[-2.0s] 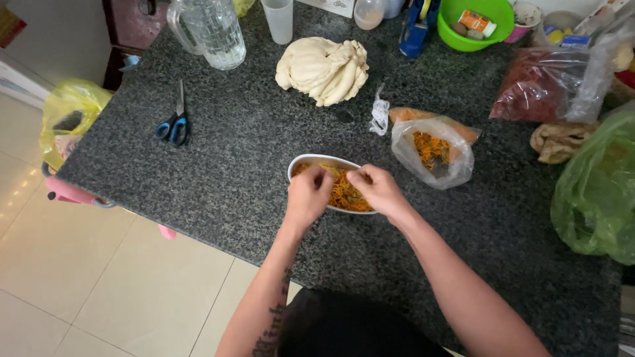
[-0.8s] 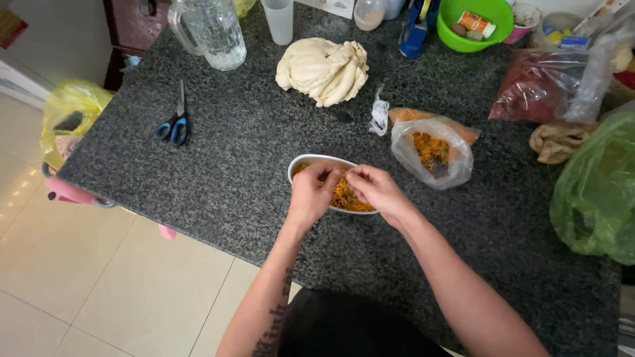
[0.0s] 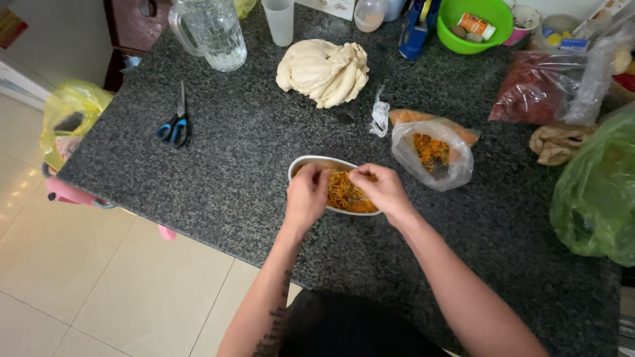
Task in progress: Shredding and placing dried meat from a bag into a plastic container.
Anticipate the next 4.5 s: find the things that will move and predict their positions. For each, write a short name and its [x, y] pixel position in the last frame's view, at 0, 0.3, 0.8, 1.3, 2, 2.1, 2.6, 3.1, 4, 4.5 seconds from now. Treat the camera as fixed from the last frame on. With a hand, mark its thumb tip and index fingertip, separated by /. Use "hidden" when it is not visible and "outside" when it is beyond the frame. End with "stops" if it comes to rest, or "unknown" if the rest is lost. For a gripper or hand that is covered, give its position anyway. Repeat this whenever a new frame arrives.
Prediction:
left hand: [325, 174]/[325, 177] [330, 179]/[330, 176] [339, 177]/[339, 176] [338, 175]/[338, 176] [336, 178]/[337, 179] [340, 181]/[338, 177] [343, 182]/[344, 180] [343, 179]/[341, 177] [339, 176]/[342, 177] [334, 174]/[337, 174]

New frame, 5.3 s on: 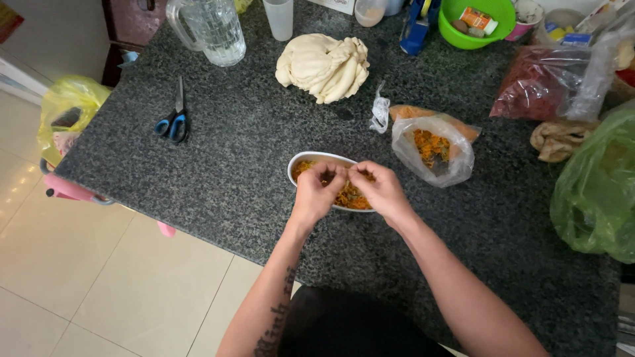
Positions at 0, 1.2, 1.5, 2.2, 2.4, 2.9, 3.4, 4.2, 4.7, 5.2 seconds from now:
left hand: [346, 176]/[345, 175] [333, 174]/[332, 174] [336, 180]/[335, 174] [342, 174]/[342, 172] [345, 174]/[345, 173] [345, 177]/[344, 176] [344, 177]/[341, 177] [325, 171]/[328, 168] [338, 173]/[337, 174] [337, 175]/[340, 173]

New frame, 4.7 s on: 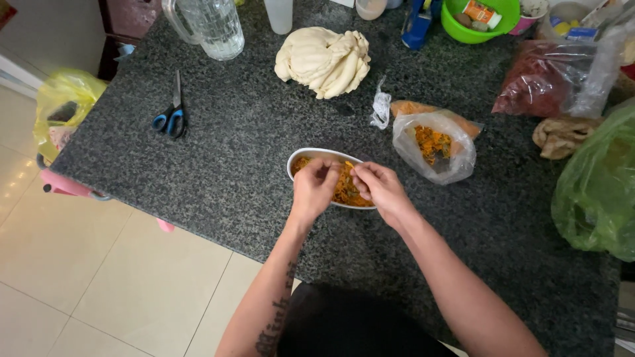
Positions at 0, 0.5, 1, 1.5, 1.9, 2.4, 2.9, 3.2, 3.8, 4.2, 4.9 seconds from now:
left hand: [338, 169]/[337, 170] [337, 172]/[340, 169] [343, 170]/[343, 171] [344, 178]/[340, 179] [344, 178]/[340, 179] [332, 171]/[336, 171] [348, 177]/[347, 173] [349, 179]/[345, 178] [332, 169]/[335, 170] [332, 179]/[333, 173] [343, 175]/[342, 171]
right hand: [356, 168]/[351, 174] [356, 168]/[351, 174] [351, 170]/[347, 176] [346, 179]/[346, 174] [350, 173]/[350, 170] [363, 165]/[360, 164] [354, 173]/[354, 170] [352, 175]/[351, 173] [359, 168]/[356, 171] [358, 184]/[357, 173] [357, 179]/[349, 165]

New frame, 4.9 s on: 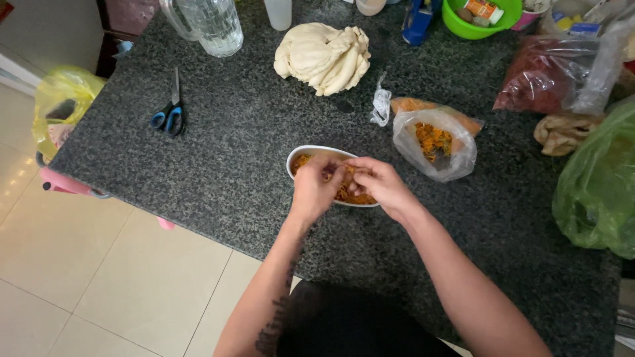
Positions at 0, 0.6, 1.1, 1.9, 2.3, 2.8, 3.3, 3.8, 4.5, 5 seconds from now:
piece of orange dried meat: [348, 170] [349, 167] [346, 169] [352, 170] [346, 167] [348, 165] [346, 168] [350, 166] [378, 171] [373, 176]
left hand: [343, 173]/[341, 169] [341, 174]/[341, 168] [340, 170]/[341, 170] [339, 168]/[340, 167] [342, 169]/[341, 169] [337, 168]/[335, 168] [340, 168]/[340, 167] [333, 162]/[333, 168] [335, 171]/[335, 172] [348, 182]/[351, 185]
right hand: [356, 177]/[348, 163] [358, 168]/[355, 158] [355, 169]/[347, 164] [361, 164]/[358, 161] [350, 172]/[349, 167] [353, 164]/[348, 165] [347, 173]/[343, 171] [355, 175]/[350, 171] [378, 163]/[371, 162] [381, 167]/[374, 163]

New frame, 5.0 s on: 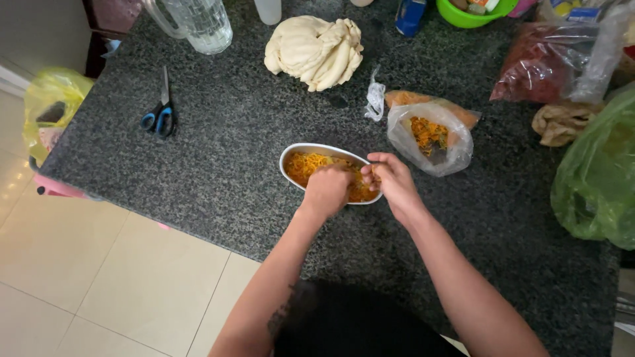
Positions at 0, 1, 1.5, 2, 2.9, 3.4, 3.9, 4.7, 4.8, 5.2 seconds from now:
piece of orange dried meat: [367, 173] [349, 168] [348, 173] [353, 170] [347, 168] [346, 168] [349, 167] [344, 167] [344, 167] [353, 164]
left hand: [342, 179]/[345, 182] [345, 178]/[344, 170] [347, 181]/[342, 179] [325, 169]/[324, 168] [343, 174]/[346, 169] [341, 174]/[340, 171] [343, 178]/[341, 173] [341, 177]/[339, 179] [342, 174]/[339, 176] [319, 164]/[324, 170]
right hand: [375, 163]/[368, 160] [349, 173]/[352, 169] [349, 178]/[350, 176] [358, 172]/[356, 172] [352, 175]/[348, 164] [352, 169]/[348, 165] [354, 163]/[350, 160] [348, 174]/[346, 171] [347, 173]/[343, 171] [358, 166]/[355, 167]

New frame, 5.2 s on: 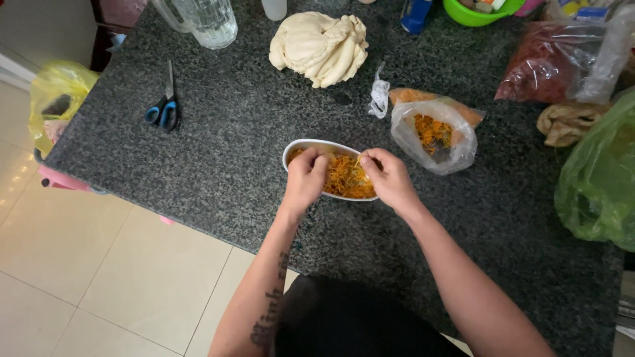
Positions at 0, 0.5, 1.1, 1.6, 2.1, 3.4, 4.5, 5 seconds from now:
piece of orange dried meat: [358, 159] [351, 165] [353, 168] [360, 172] [353, 164] stops
left hand: [324, 158]/[329, 164] [348, 171]/[345, 170] [331, 166]/[330, 166] [361, 181]/[365, 168] [350, 170]/[351, 163] [344, 168]/[345, 165] [345, 168]/[346, 171] [347, 168]/[347, 170]
right hand: [363, 161]/[360, 162] [355, 167]/[355, 166] [355, 172]/[360, 169] [363, 146]/[343, 149] [355, 166]/[352, 162] [350, 169]/[350, 163] [357, 163]/[355, 161] [354, 165]/[351, 161]

